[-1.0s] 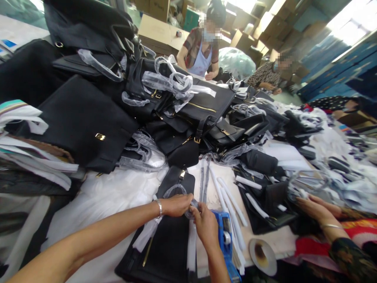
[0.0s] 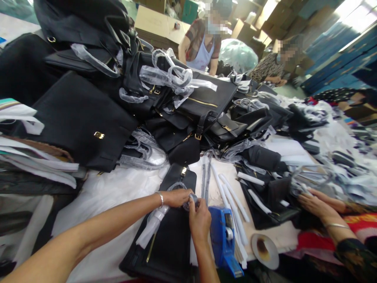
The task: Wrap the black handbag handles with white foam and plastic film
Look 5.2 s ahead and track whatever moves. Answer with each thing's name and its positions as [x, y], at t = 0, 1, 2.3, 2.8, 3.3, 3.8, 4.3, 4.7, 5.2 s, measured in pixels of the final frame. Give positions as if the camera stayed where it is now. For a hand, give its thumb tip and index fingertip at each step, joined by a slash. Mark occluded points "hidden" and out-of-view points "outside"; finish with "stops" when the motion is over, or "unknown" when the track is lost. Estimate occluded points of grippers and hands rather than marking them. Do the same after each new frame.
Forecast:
white foam sleeve: [193, 250] [193, 250] [197, 245] [198, 246] [200, 253] [196, 252] [193, 247] [195, 245] [198, 248]
plastic-wrapped black bag strap: [191, 202] [187, 202] [188, 213] [190, 218] [189, 215] [188, 217] [187, 214] [187, 215] [189, 218]
right hand: [193, 198]/[195, 203] [189, 200]/[192, 208] [194, 236]/[194, 232] [194, 238]/[192, 232] [198, 245]/[194, 235] [195, 244]/[190, 237] [194, 240]/[192, 237] [196, 237]/[195, 236] [199, 236]/[196, 232]

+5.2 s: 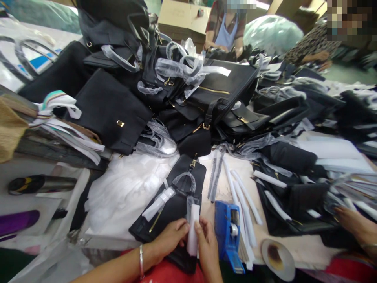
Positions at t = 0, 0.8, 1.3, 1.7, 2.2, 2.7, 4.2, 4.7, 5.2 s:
white foam sleeve: [193, 230] [191, 229] [191, 229] [191, 225] [192, 221] [194, 222] [193, 220] [193, 216] [196, 221]
plastic-wrapped black bag strap: [190, 204] [189, 204] [189, 204] [189, 204] [189, 204] [190, 204] [193, 199] [194, 198] [197, 199]
left hand: [192, 224]/[193, 232] [188, 220]/[188, 233] [193, 225]/[190, 232] [193, 228]/[190, 235] [194, 227]/[190, 238] [195, 226]/[193, 237] [195, 213]/[193, 221] [196, 214]/[195, 218] [199, 212]/[196, 219]
right hand: [197, 221]/[196, 218] [195, 227]/[193, 225] [197, 228]/[195, 226] [196, 226]/[194, 224] [196, 223]/[196, 218] [199, 221]/[196, 220] [197, 216]/[200, 216] [199, 219]/[196, 218] [236, 222]/[231, 219]

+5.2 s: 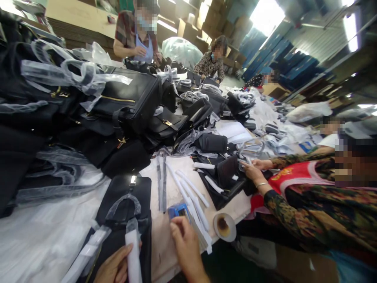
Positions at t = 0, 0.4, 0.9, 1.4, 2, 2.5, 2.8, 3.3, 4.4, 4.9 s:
brown paper strip: hidden hidden hidden hidden [196, 212] [188, 205] [196, 201] [170, 219] [153, 195] [153, 229]
plastic-wrapped black bag strap: [132, 226] [132, 226] [133, 225] [133, 225] [132, 225] [131, 224] [130, 223] [126, 226] stops
left hand: [132, 244]/[137, 251] [134, 248]/[136, 248] [134, 245]/[134, 245] [136, 248]/[130, 252] [134, 245]/[131, 247] [134, 244]/[130, 251] [131, 241]/[130, 251] [128, 246]/[126, 253] [127, 242]/[127, 250] [125, 243]/[125, 248]
right hand: [176, 226]/[173, 225] [212, 227]/[212, 222] [202, 232]/[199, 230] [203, 232]/[200, 231] [201, 219]/[198, 226] [201, 216]/[198, 218] [202, 213]/[203, 222] [177, 220]/[173, 222] [154, 200]/[155, 200] [149, 210]/[146, 207]

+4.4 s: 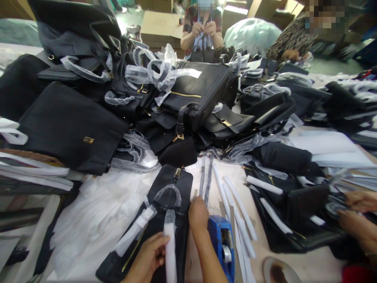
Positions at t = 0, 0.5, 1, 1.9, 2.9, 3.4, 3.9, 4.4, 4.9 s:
brown paper strip: [195, 197] [194, 238] [222, 266] [160, 230] [157, 231] [156, 226] [156, 228] [157, 229] [159, 230]
left hand: [169, 237]/[168, 243] [168, 236]/[167, 242] [169, 237]/[171, 240] [172, 236]/[173, 235] [172, 235]/[173, 238] [171, 234]/[173, 239] [166, 232]/[170, 245] [167, 235]/[170, 240] [166, 231]/[158, 230]
right hand: [195, 202]/[196, 203] [193, 215]/[190, 210] [185, 237]/[181, 240] [176, 236]/[171, 235] [179, 232]/[172, 231] [173, 238]/[168, 241] [171, 239]/[168, 240] [169, 239]/[170, 240] [169, 237]/[169, 240]

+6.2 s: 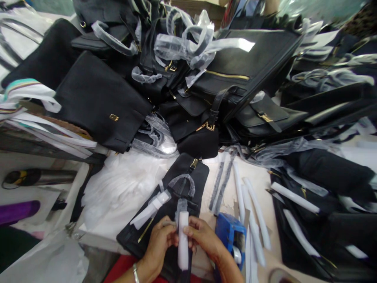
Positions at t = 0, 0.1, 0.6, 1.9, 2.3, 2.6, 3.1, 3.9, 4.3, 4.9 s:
brown paper strip: [171, 224] [170, 225] [175, 226] [193, 229] [202, 228] [199, 225] [199, 224] [188, 220] [179, 223] [199, 227]
left hand: [177, 227]/[172, 230] [177, 226]/[171, 230] [184, 229]/[177, 234] [184, 226]/[176, 226] [185, 224]/[175, 227] [185, 224]/[175, 227] [184, 224]/[171, 227] [183, 224]/[171, 227] stops
right hand: [183, 229]/[183, 229] [184, 228]/[184, 230] [184, 227]/[189, 230] [200, 215]/[194, 213] [190, 228]/[190, 226] [189, 227]/[190, 223] [192, 229]/[188, 222] [189, 226]/[185, 229] [186, 224]/[181, 224] [188, 226]/[188, 222]

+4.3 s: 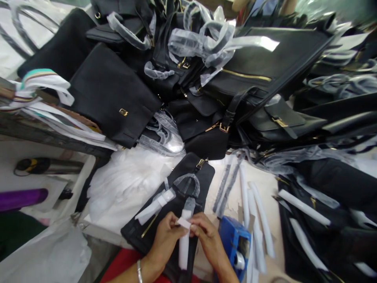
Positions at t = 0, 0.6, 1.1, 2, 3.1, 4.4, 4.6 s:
brown paper strip: [184, 223] [205, 229] [205, 230] hidden [208, 238] [175, 213] [173, 213]
left hand: [188, 229]/[178, 226] [187, 226]/[178, 225] [190, 227]/[185, 223] stops
right hand: [192, 225]/[187, 225] [193, 228]/[192, 223] [210, 227]/[209, 225] unknown

